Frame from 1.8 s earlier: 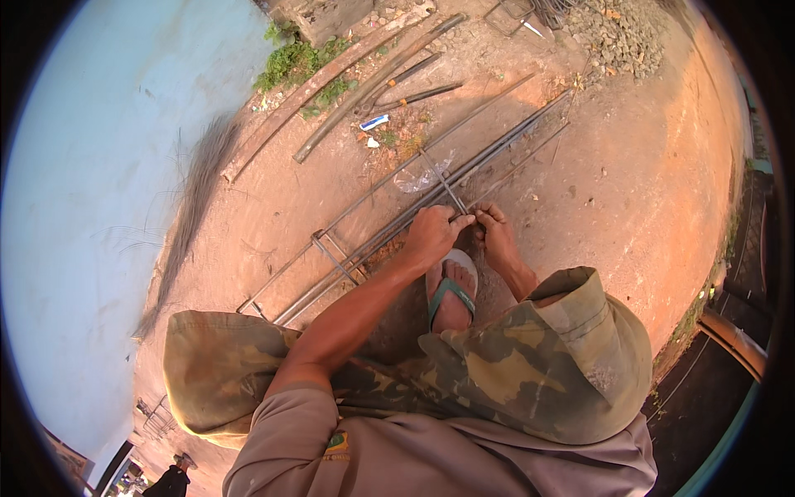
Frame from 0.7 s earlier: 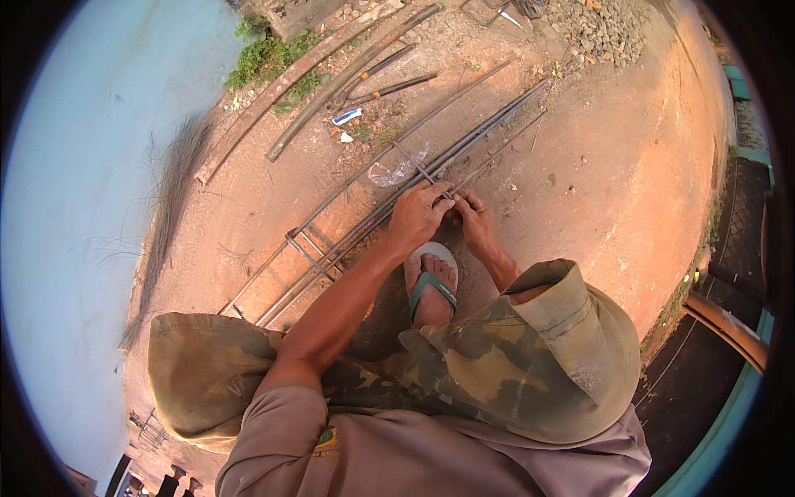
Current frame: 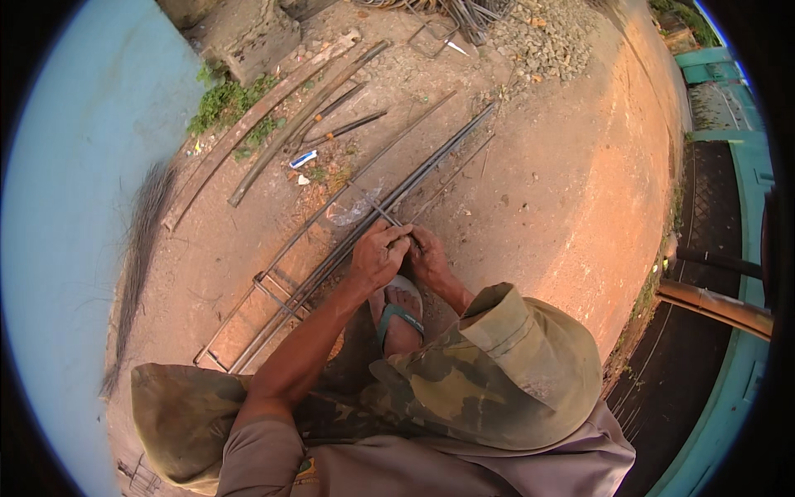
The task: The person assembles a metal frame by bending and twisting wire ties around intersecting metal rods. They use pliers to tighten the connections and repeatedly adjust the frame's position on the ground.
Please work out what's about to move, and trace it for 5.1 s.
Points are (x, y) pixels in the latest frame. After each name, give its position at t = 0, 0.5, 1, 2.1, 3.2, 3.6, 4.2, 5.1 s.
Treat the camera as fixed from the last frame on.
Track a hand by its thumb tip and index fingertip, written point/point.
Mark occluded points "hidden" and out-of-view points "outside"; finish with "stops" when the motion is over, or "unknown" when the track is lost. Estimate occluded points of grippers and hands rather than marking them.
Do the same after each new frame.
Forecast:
long-handled pliers: (328, 123) (328, 123) (328, 123) (328, 123) (328, 123) (328, 123) (340, 129) (458, 229)
thin wire tie: (409, 234) (409, 236) (402, 235) (409, 238) (419, 243) (428, 235) (428, 235) (418, 226)
left hand: (403, 242)/(402, 230) (408, 245)/(399, 233) (398, 241)/(389, 233) (402, 249)/(389, 225) (410, 235)/(407, 233) (412, 235)/(408, 236) (413, 233)/(409, 231) (405, 223)/(403, 242)
right hand: (403, 240)/(397, 231) (411, 237)/(413, 235) (403, 238)/(409, 239) (407, 236)/(411, 237) (424, 258)/(426, 255) (437, 231)/(439, 230) (371, 119)/(358, 112) (495, 246)/(471, 224)

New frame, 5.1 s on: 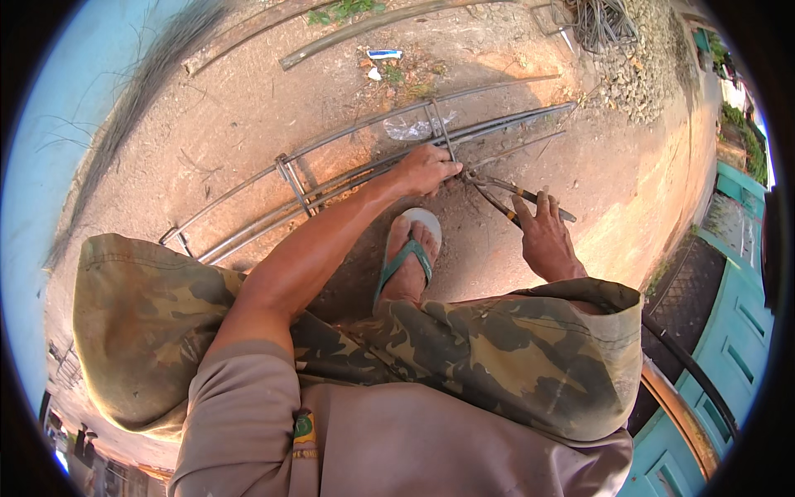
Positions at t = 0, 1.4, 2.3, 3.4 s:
long-handled pliers: (509, 196) (484, 235) (511, 238) (487, 229)
thin wire tie: (463, 174) (464, 192) hidden (455, 179)
left hand: (460, 166)/(447, 183) (453, 192)/(466, 174) (494, 225)/(495, 218) (493, 236)/(493, 232)
right hand: (532, 228)/(520, 197) (491, 262)/(493, 251) (506, 255)/(512, 246) (489, 261)/(491, 265)

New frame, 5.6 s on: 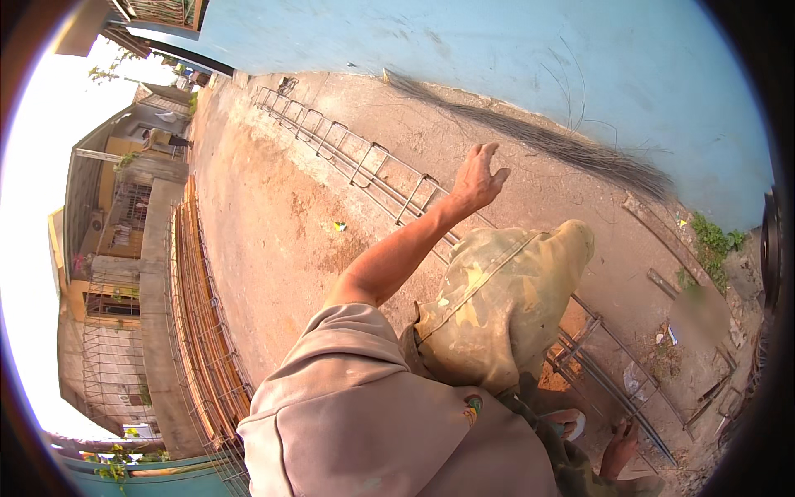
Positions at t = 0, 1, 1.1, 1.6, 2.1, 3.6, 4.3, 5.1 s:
long steel rebar cage: (420, 203) (417, 204) (424, 193) (409, 190) (413, 182) (389, 203) (403, 210) (403, 210)
left hand: (510, 179)/(497, 153) (465, 194)/(464, 209) (475, 190)/(464, 196) (433, 164)/(426, 176) (430, 155)/(425, 166) (369, 215)/(373, 219) (504, 158)/(513, 134) (502, 142)/(488, 115)
right hand: (629, 424)/(634, 421) (648, 395)/(643, 398) (651, 396)/(645, 399) (651, 406)/(643, 409) (646, 391)/(640, 393) (621, 406)/(626, 405) (639, 443)/(650, 444) (713, 392)/(713, 391)

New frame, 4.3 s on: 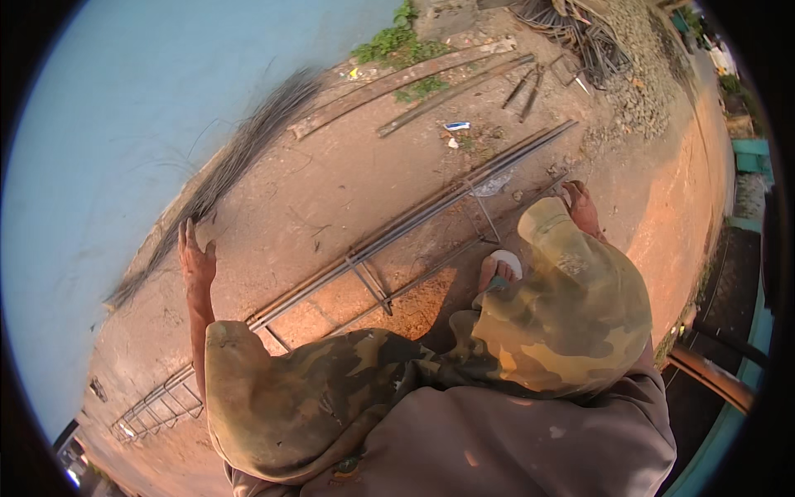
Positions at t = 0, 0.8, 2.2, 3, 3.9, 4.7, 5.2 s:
long-handled pliers: (527, 88) (548, 98) (376, 172) stops
long thin strand of tie wire: hidden hidden (204, 196) (225, 180) (288, 139) (372, 233) (304, 236)
left hand: (211, 243)/(193, 220) (197, 234)/(168, 234) (187, 231)/(171, 230) (193, 234)/(173, 233) (186, 227)/(172, 224) (341, 203)/(356, 196) (302, 237)/(315, 241)
right hand: (558, 197)/(565, 184) (550, 98)/(548, 97) (210, 193)/(208, 192) (234, 167)/(236, 167) (334, 115)/(332, 116) (411, 257)/(403, 251) (377, 188)/(364, 167)

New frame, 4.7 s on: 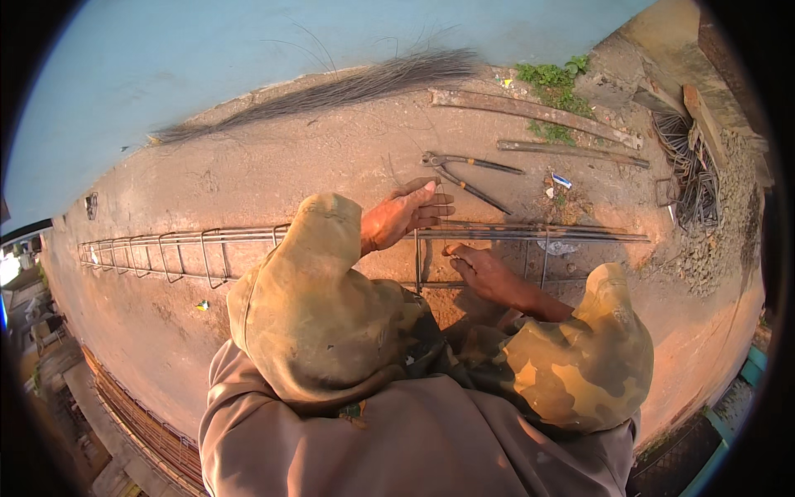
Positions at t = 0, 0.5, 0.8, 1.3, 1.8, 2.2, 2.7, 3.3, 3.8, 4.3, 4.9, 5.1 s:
long-handled pliers: (467, 173) (467, 173) (456, 180) (560, 147) hidden hidden hidden hidden hidden (30, 338) hidden hidden
long thin strand of tie wire: (435, 224) (376, 192) (318, 174) (517, 203) hidden hidden hidden hidden hidden hidden hidden hidden
left hand: (428, 183)/(439, 185) (374, 191)/(383, 201) (312, 180)/(321, 188) (593, 257)/(517, 294) unknown
right hand: (457, 263)/(452, 254) (460, 188)/(459, 164) (462, 194)/(459, 168) (542, 111)/(544, 124) unknown

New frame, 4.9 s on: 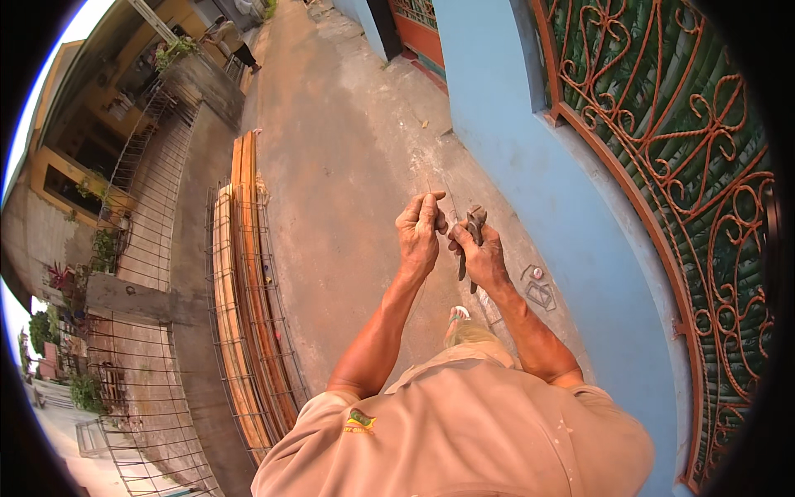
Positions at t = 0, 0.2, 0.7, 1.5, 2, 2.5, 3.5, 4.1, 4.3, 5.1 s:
long steel rebar cage: (494, 317) (494, 317) (494, 317) (494, 317) (494, 317) (494, 317) (488, 293) (486, 290) stops
long-handled pliers: (472, 242) (455, 197) (477, 199) (493, 322) (503, 291) stops
long thin strand of tie wire: (447, 205) (438, 139) (428, 122) (444, 142) (482, 194) hidden hidden hidden hidden hidden
left hand: (433, 200)/(444, 198) (431, 137)/(439, 135) (408, 88)/(412, 90) (448, 129)/(448, 136) (491, 172)/(491, 178) (368, 211)/(364, 205) (442, 218)/(438, 206) (455, 220)/(456, 212) (453, 221)/(456, 212) (467, 251)/(469, 250)
right hand: (456, 226)/(454, 233) (433, 165)/(432, 174) (447, 140)/(449, 147) (505, 273)/(511, 280) (477, 209)/(475, 211) (398, 262)/(403, 270) (483, 284)/(483, 290) (486, 282)/(480, 285) (487, 282)/(480, 286) (469, 268)/(473, 270)

